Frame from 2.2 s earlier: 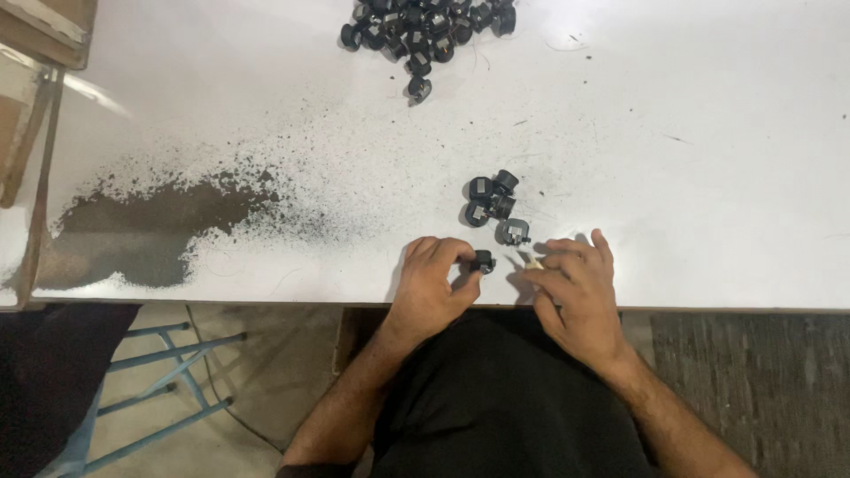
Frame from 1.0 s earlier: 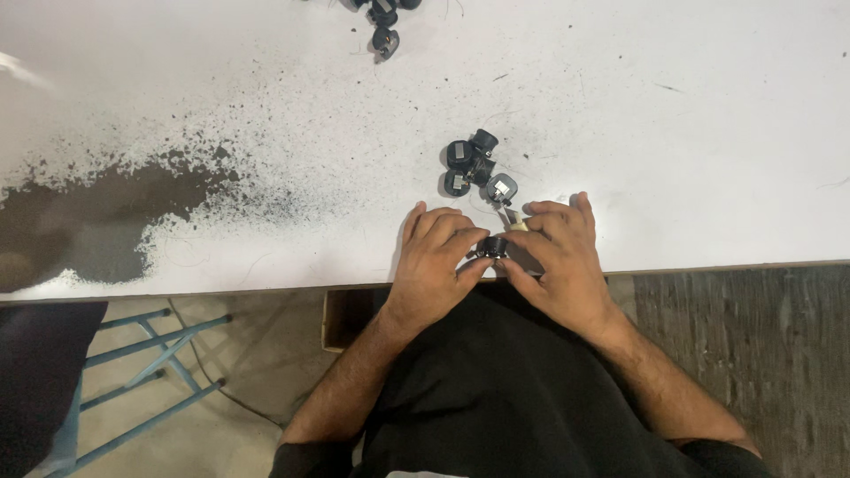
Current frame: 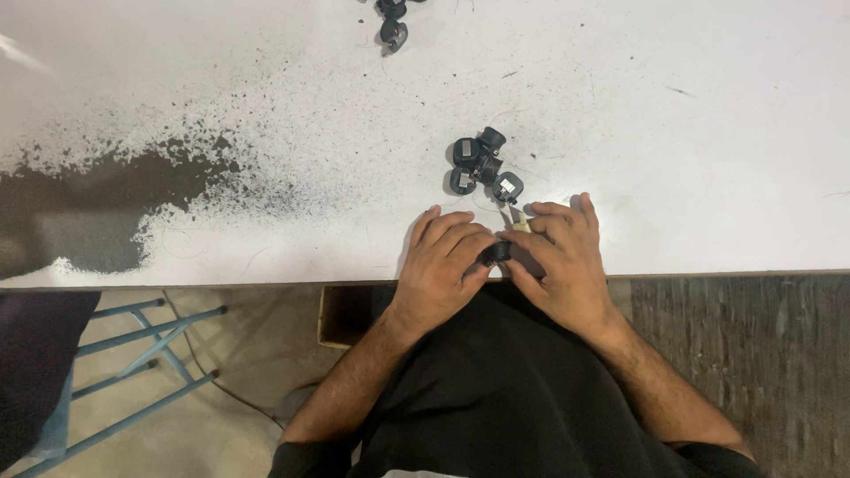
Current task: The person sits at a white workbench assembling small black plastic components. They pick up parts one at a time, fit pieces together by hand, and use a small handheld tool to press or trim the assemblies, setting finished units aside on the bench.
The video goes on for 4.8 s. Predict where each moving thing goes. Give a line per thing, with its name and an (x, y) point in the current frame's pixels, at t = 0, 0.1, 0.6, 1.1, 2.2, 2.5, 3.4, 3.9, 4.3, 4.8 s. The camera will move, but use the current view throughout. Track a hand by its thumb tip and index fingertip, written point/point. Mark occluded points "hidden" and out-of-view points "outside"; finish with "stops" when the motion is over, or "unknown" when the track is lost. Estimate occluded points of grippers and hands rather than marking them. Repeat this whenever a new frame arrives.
small snips with pale yellow band: (518, 223) (518, 223) (645, 174) (640, 213) (522, 228) (527, 223) (520, 273) (522, 281) (521, 281) (527, 218)
black plastic coil bobbin: (495, 251) (495, 251) (612, 188) (611, 181) stops
black plastic coil bobbin: (507, 186) (507, 186) (506, 185) (491, 239) (505, 246) (497, 242) stops
left hand: (487, 265)/(491, 238) (489, 266)/(492, 237) (524, 207)/(482, 199) (499, 250)/(490, 221) (494, 264)/(493, 248) (484, 262)/(480, 250) (489, 263)/(487, 258) (487, 256)/(484, 251) (488, 258)/(488, 251) (493, 256)/(495, 228)
right hand: (508, 266)/(505, 236) (509, 267)/(506, 237) (608, 209)/(632, 186) (609, 230)/(616, 218) (503, 268)/(514, 237) (504, 267)/(518, 237) (508, 269)/(511, 262) (510, 273)/(517, 269) (513, 270)/(513, 270) (508, 260)/(520, 232)

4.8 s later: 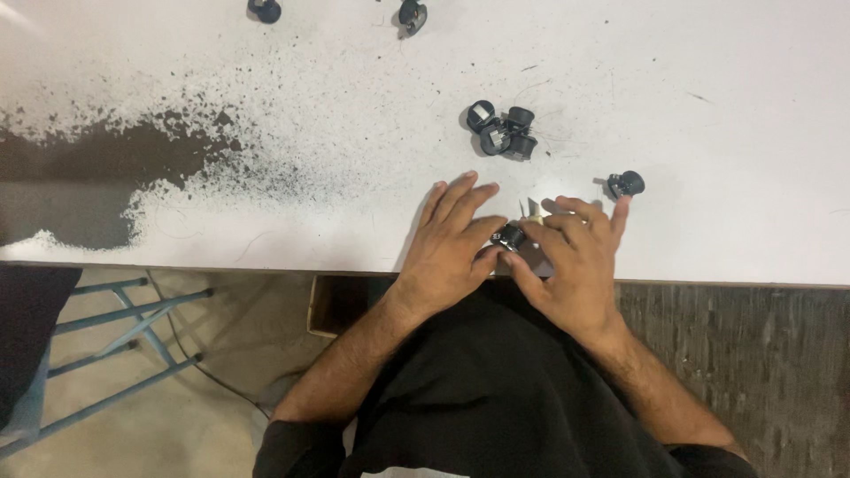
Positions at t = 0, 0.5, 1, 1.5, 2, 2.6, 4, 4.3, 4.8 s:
small snips with pale yellow band: (534, 218) (521, 229) (520, 229) (531, 230) (526, 280) (592, 229) (536, 216) stops
black plastic coil bobbin: (509, 238) (507, 247) (507, 249) (505, 247) (505, 251) (579, 198) (607, 179) stops
black plastic coil bobbin: (522, 146) (522, 146) (522, 146) (522, 146) (522, 146) (522, 146) (515, 238) (520, 243) (506, 239)
left hand: (496, 254)/(500, 226) (481, 258)/(484, 249) (493, 242)/(491, 232) (482, 258)/(476, 252) (492, 266)/(483, 261) (498, 199)/(517, 155) (484, 262)/(488, 235) (510, 256)/(521, 237) (486, 261)/(482, 245)
right hand: (511, 259)/(525, 231) (497, 266)/(511, 240) (497, 265)/(511, 243) (511, 265)/(521, 240) (512, 274)/(521, 266) (578, 214)/(585, 205) (516, 255)/(524, 225) (523, 263)/(528, 228) (509, 266)/(526, 237)

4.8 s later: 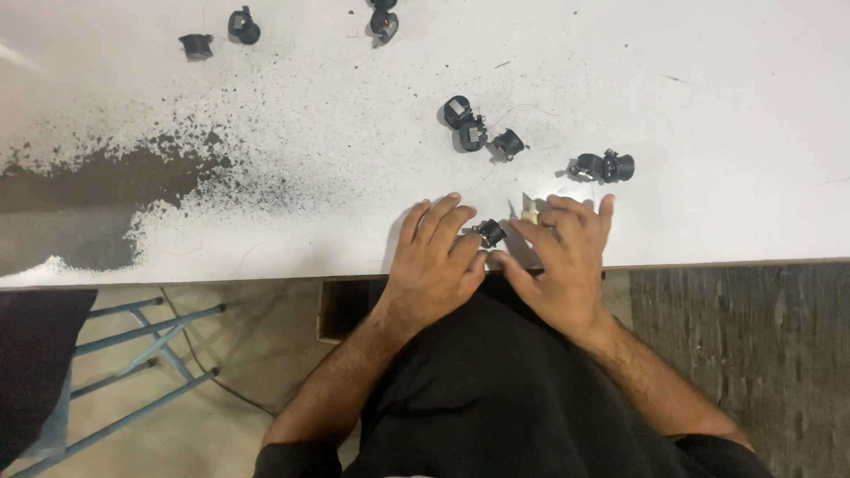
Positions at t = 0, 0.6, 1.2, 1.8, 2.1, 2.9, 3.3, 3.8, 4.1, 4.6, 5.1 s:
small snips with pale yellow band: (530, 214) (516, 262) (514, 267) (514, 269) (515, 263) (515, 212) (513, 216) (508, 221) (510, 222) (522, 271) (522, 271)
black plastic coil bobbin: (490, 234) (495, 229) (495, 230) (493, 230) (492, 230) (492, 232) (492, 236) (490, 240) (494, 241) (504, 239) (506, 240)
left hand: (479, 257)/(473, 242) (485, 248)/(482, 238) (489, 247)/(483, 238) (483, 248)/(483, 241) (477, 245)/(480, 230) (475, 261)/(470, 216) (464, 245)/(464, 240) (460, 252)/(461, 248) (476, 239)/(471, 232) (487, 250)/(475, 250) (493, 253)/(481, 248)
right hand: (503, 261)/(517, 231) (506, 256)/(512, 248) (499, 262)/(503, 254) (503, 260)/(506, 259) (509, 258)/(507, 253) (498, 251)/(504, 223) (496, 255)/(504, 233) (490, 262)/(504, 237) (492, 263)/(505, 235) (510, 269)/(513, 257) (511, 264)/(513, 253)

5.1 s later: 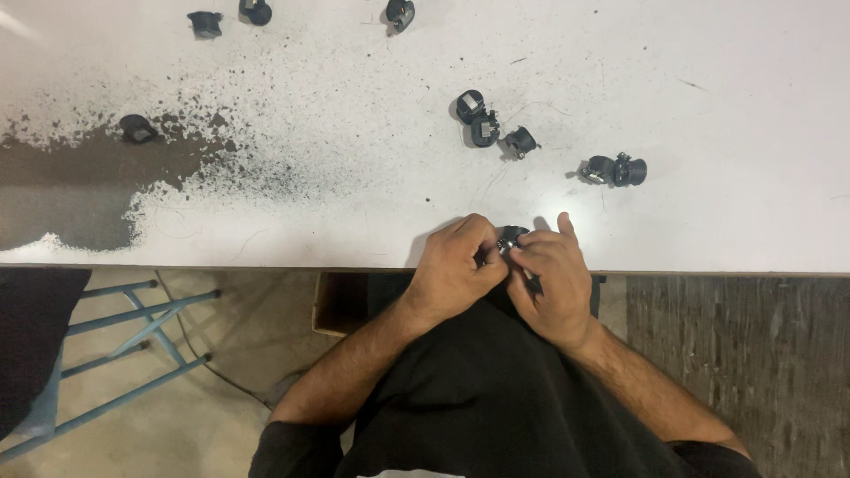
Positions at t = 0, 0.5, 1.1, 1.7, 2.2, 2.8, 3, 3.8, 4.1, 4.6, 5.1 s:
small snips with pale yellow band: (525, 271) (591, 197) (520, 206) (529, 213) (521, 262) (519, 266) (519, 266) (519, 265) (515, 260) (538, 202) (520, 213)
black plastic coil bobbin: (511, 239) (593, 168) stops
black plastic coil bobbin: (519, 142) (530, 136) (498, 227) (504, 228) (503, 230) (502, 229) (501, 229) (504, 228) (501, 224) (500, 223) (498, 229)
left hand: (496, 251)/(485, 247) (516, 151)/(546, 133) (473, 237)/(489, 193) (476, 269)/(460, 259) (491, 241)/(483, 230) (494, 245)/(491, 242) (488, 242)/(483, 239) (487, 243)/(493, 234) (480, 236)/(484, 240) (483, 245)/(470, 219) (470, 236)/(469, 232)
right hand: (514, 264)/(517, 253) (586, 197)/(585, 179) (502, 247)/(508, 214) (504, 249)/(523, 226) (510, 261)/(520, 249) (507, 257)/(512, 253) (508, 261)/(512, 254) (510, 252)/(511, 251) (507, 253)/(506, 250) (525, 237)/(530, 212) (498, 247)/(513, 226)

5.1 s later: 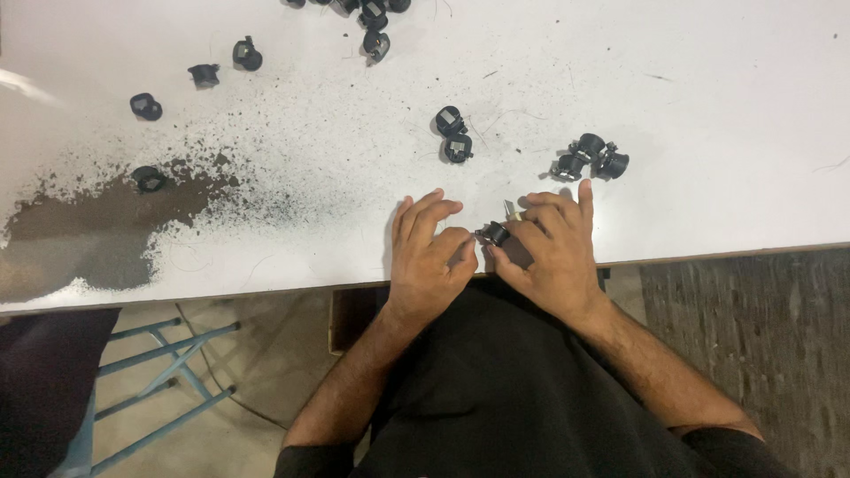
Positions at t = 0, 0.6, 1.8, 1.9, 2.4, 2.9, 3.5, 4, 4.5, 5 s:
small snips with pale yellow band: (514, 216) (512, 218) (573, 209) (580, 220) (523, 210) (522, 207) (528, 251) (523, 267) stops
black plastic coil bobbin: (494, 234) (492, 238) (553, 182) (557, 175) stops
black plastic coil bobbin: (457, 147) (457, 147) (457, 147) (465, 147) (496, 229) (502, 238) stops
left hand: (468, 243)/(466, 239) (470, 240)/(464, 235) (470, 175)/(445, 145) (465, 167)/(456, 124) (507, 248)/(495, 218) (485, 251)/(479, 247) (495, 259)/(488, 236) (487, 248)/(485, 242) stops
right hand: (497, 251)/(508, 229) (495, 256)/(505, 231) (569, 209)/(574, 199) (575, 210)/(575, 207) (507, 252)/(508, 219) (515, 253)/(507, 220) (526, 260)/(533, 238) (512, 261)/(512, 253) (511, 264)/(513, 256) (510, 262)/(514, 261)

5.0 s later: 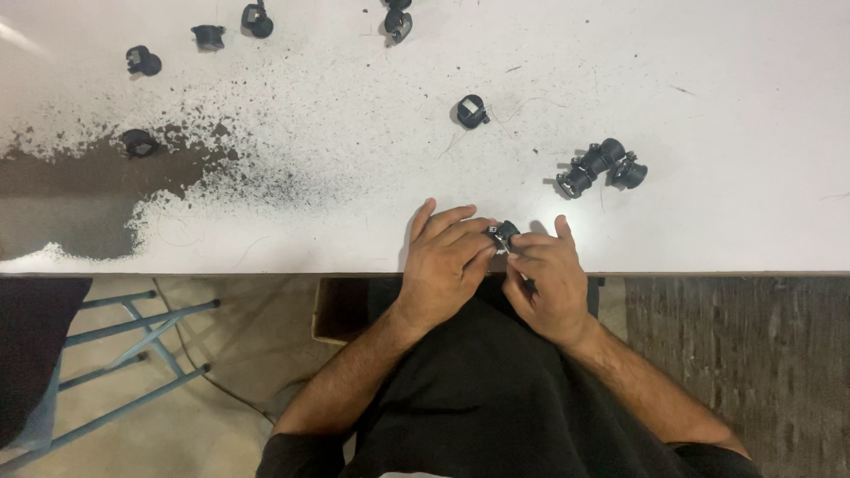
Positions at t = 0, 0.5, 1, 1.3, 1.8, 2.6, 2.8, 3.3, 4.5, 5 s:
small snips with pale yellow band: (522, 274) (540, 223) (521, 219) (518, 222) (521, 268) (563, 218) (566, 224) (521, 221) (516, 265) (515, 269)
black plastic coil bobbin: (505, 235) (504, 233) (496, 235) (498, 240) (509, 240) (551, 189) stops
black plastic coil bobbin: (470, 112) (470, 112) (470, 112) (470, 112) (470, 112) (470, 112) (474, 127) (494, 242) (497, 236) (498, 236)
left hand: (489, 251)/(491, 245) (488, 251)/(473, 230) (480, 247)/(477, 243) (481, 239)/(476, 232) (493, 252)/(481, 249) (478, 148)/(462, 99) (489, 128)/(477, 117) (467, 214)/(469, 180) (486, 250)/(483, 241) (489, 252)/(490, 245)
right hand: (509, 264)/(514, 263) (532, 245)/(532, 230) (496, 254)/(511, 230) (498, 259)/(508, 233) (512, 264)/(520, 254) (553, 215)/(555, 205) (564, 221)/(561, 208) (493, 259)/(508, 234) (508, 261)/(513, 252) (502, 262)/(507, 253)

